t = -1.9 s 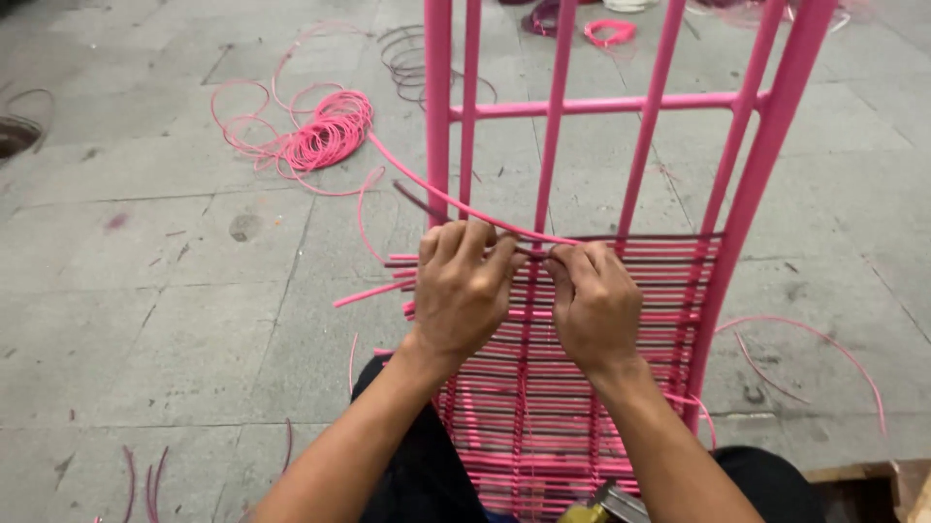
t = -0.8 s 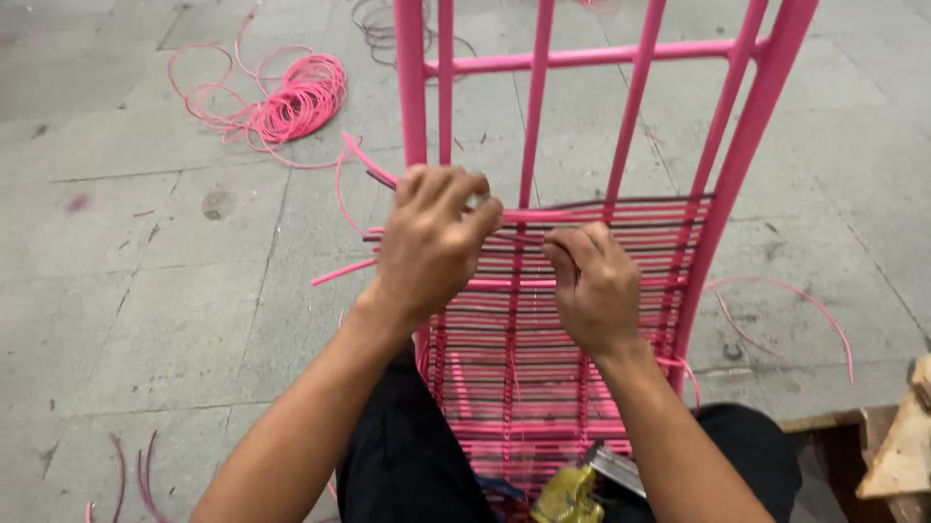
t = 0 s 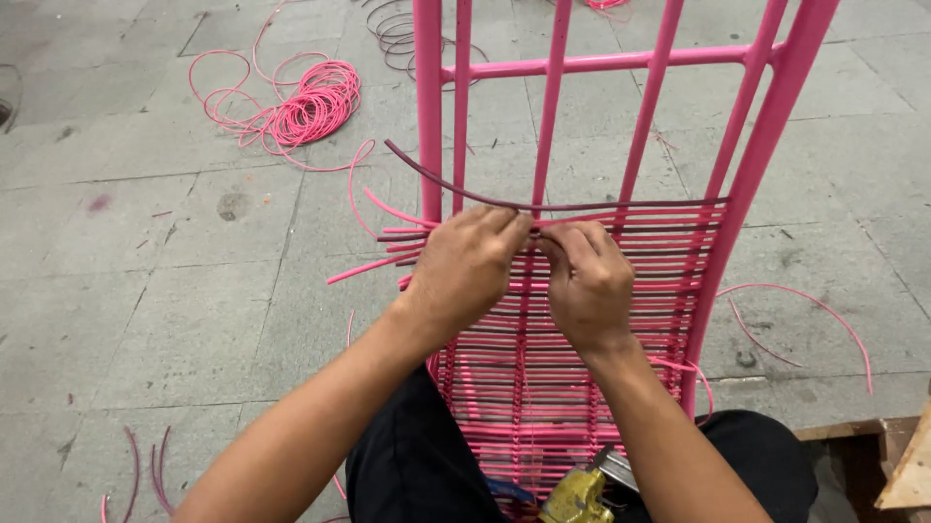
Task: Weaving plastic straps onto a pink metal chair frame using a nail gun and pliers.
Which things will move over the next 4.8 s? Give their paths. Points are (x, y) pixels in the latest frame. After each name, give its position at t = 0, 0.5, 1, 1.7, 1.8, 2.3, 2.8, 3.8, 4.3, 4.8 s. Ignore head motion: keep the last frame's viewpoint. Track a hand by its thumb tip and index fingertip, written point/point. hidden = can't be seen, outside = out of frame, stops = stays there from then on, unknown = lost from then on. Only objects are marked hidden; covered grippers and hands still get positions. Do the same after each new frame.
yellow pneumatic nail gun: (585, 494) (585, 494) (585, 494) (608, 513) (606, 513) (593, 419) (574, 297) (546, 284) (574, 282) (581, 479)
pink plastic strap: (535, 224) (536, 223) (535, 222) (541, 219) (541, 219) (541, 217) (411, 210) (409, 208) (403, 199) (412, 206)
left hand: (522, 244)/(527, 222) (515, 234)/(524, 222) (503, 235)/(518, 222) (522, 229)/(515, 232) (522, 229)/(517, 231) (521, 233)/(520, 233) (518, 242)/(513, 238) (524, 245)/(517, 237) (521, 228)/(519, 228) (529, 234)/(522, 235)
right hand: (543, 237)/(548, 231) (543, 236)/(553, 232) (552, 328)/(555, 320) outside/(606, 478) outside/(607, 475) (600, 468)/(598, 402) (641, 389)/(574, 353) (588, 369)/(600, 280) (588, 367)/(568, 337) (567, 521)/(596, 442)

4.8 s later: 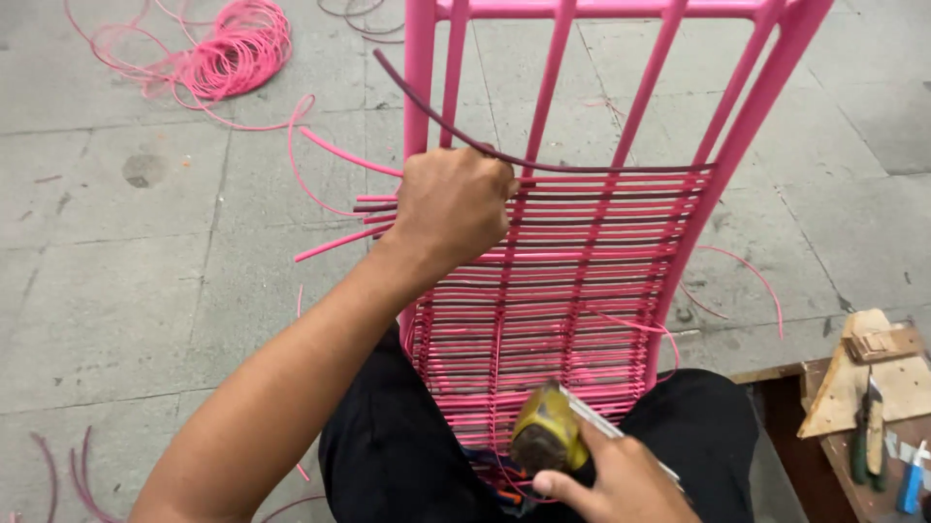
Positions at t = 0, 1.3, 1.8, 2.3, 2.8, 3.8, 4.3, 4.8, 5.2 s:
yellow pneumatic nail gun: (557, 436) (548, 467) (536, 479) (547, 426) stops
blue and orange pliers: (495, 468) (495, 468) (495, 468) (495, 468) (495, 468) (465, 422) (452, 401) (565, 371) (648, 254)
pink plastic strap: (375, 167) (521, 189) (521, 202) (514, 174) (501, 155) (375, 161) (465, 162) (438, 166) (449, 198)
left hand: (501, 195)/(494, 197) (510, 197)/(505, 184) (501, 212)/(511, 195) (489, 181)/(496, 168) (487, 169)/(494, 160) (507, 171)/(499, 165) (439, 179)/(458, 178) (468, 152)/(499, 189) (501, 182)/(517, 208)
right hand: (543, 476)/(566, 399) (549, 498)/(551, 448) (553, 481)/(548, 423) (725, 507)/(726, 469) (486, 417)/(476, 396) unknown

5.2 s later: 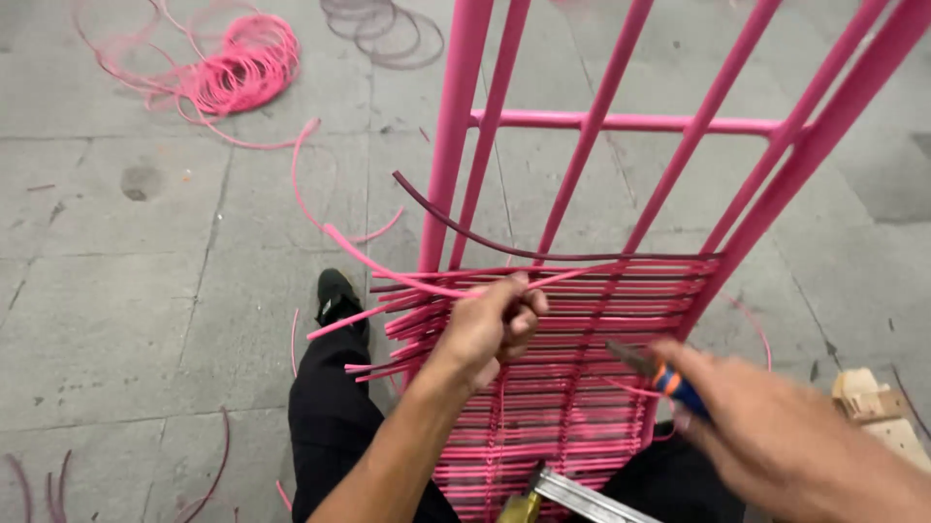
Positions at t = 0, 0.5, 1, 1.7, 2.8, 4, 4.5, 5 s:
blue and orange pliers: (672, 382) (640, 306) (650, 334) (605, 255) (617, 289) (489, 517) outside outside
pink plastic strap: (465, 292) (505, 317) (510, 332) (529, 346) (516, 346) (454, 285) (454, 285) (548, 300)
left hand: (520, 278)/(536, 311) (544, 292)/(551, 317) (549, 302)/(538, 320) (560, 308)/(545, 301) (546, 292)/(538, 276) (509, 412)/(508, 399) (541, 463)/(526, 463) (536, 313)/(528, 305)
right hand: (674, 431)/(650, 357) (643, 352)/(640, 325) (658, 393)/(653, 354) (677, 270)/(653, 240) (607, 321)/(651, 321) (487, 522)/(481, 497) (549, 449)/(531, 438) (575, 476)/(560, 469)

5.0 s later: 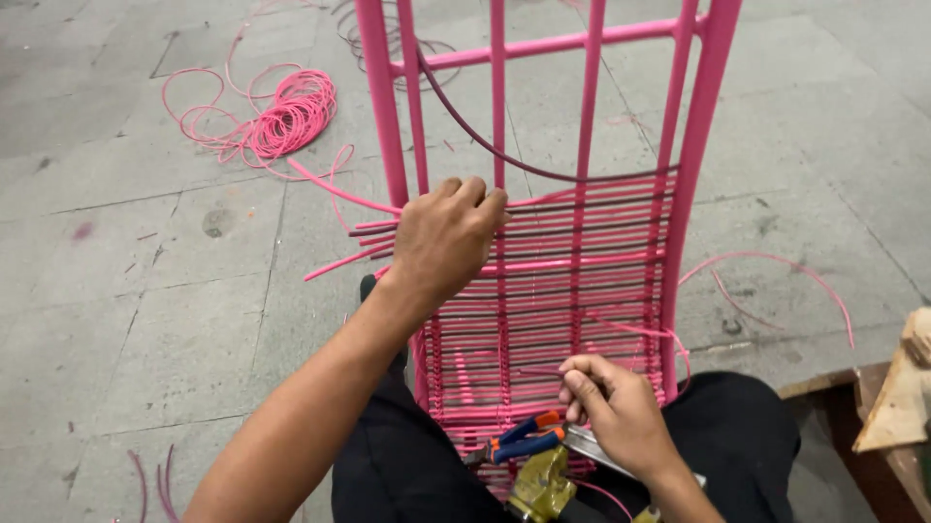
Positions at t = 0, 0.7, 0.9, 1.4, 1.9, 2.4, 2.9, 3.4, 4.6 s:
yellow pneumatic nail gun: (550, 482) (550, 482) (550, 482) (550, 482) (550, 482) (550, 482) (574, 486) (567, 470) (562, 273)
pink plastic strap: (512, 205) (520, 192) (513, 201) (509, 197) (506, 202) (512, 198) (518, 196) (524, 197) (391, 189)
short dark strap piece: (541, 372) (530, 383) (534, 383) (515, 245) (510, 208) (514, 203) (521, 201) (524, 202) hidden
left hand: (499, 214)/(491, 208) (528, 193)/(494, 202) (514, 202)/(489, 204) (495, 192)/(494, 194) (504, 210)/(497, 205) (498, 200)/(498, 200) (488, 211)/(498, 209) (485, 214)/(494, 213) (483, 220)/(489, 210)
right hand: (569, 377)/(558, 374) (550, 387)/(541, 389) (558, 385)/(549, 386) (542, 247)/(533, 270) (524, 197)/(512, 220) (526, 359)/(525, 373) (583, 505)/(567, 468) (582, 516)/(579, 446) (532, 323)/(536, 344)

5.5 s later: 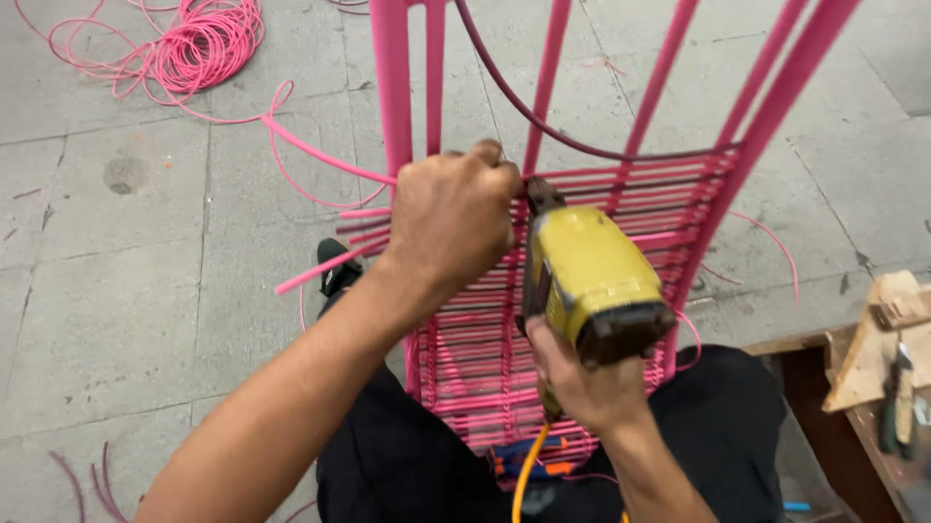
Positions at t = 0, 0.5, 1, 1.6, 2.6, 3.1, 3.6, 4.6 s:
yellow pneumatic nail gun: (589, 279) (552, 459) (563, 465) (580, 448) stops
blue and orange pliers: (524, 459) (524, 459) (524, 459) (506, 460) (569, 418) (656, 367) (646, 186) (549, 103)
pink plastic strap: (364, 173) (519, 187) (534, 190) (531, 184) (529, 223) (543, 232) (553, 208) (429, 242)
left hand: (492, 203)/(499, 196) (504, 202)/(495, 204) (490, 209)/(512, 186) (518, 205)/(516, 196) (519, 243)/(531, 249) (537, 249)/(567, 251) (546, 221)/(569, 231) (526, 207)/(533, 189)
right hand: (540, 337)/(539, 333) (573, 500)/(562, 419) (590, 477)/(565, 440) (505, 440)/(501, 427) (580, 402)/(546, 378) (658, 414)/(620, 350) (726, 247)/(680, 179) (641, 156)/(644, 123)

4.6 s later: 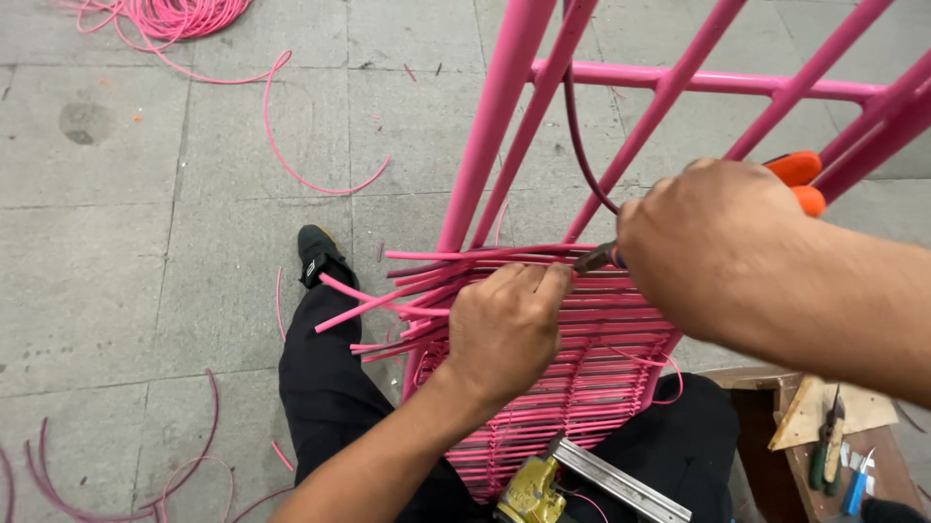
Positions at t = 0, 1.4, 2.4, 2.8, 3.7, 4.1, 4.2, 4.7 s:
blue and orange pliers: (626, 253) (664, 285) (655, 278) (678, 298) (473, 495) outside stops
pink plastic strap: (444, 312) (583, 293) (580, 265) (573, 273) (595, 327) (596, 295) (590, 293) (600, 332)
left hand: (551, 293)/(560, 275) (575, 309)/(588, 317) (558, 281)/(574, 258) (544, 293)/(560, 271) (542, 326)/(572, 302) (541, 298)/(561, 273) (535, 299)/(561, 270) (543, 347)/(593, 269)
right hand: (680, 273)/(686, 235) (723, 304)/(730, 252) (657, 310)/(690, 290) (635, 299)/(640, 330) (483, 478)/(480, 447) (608, 272)/(609, 250) (599, 264)/(600, 242) (578, 360)/(559, 325)

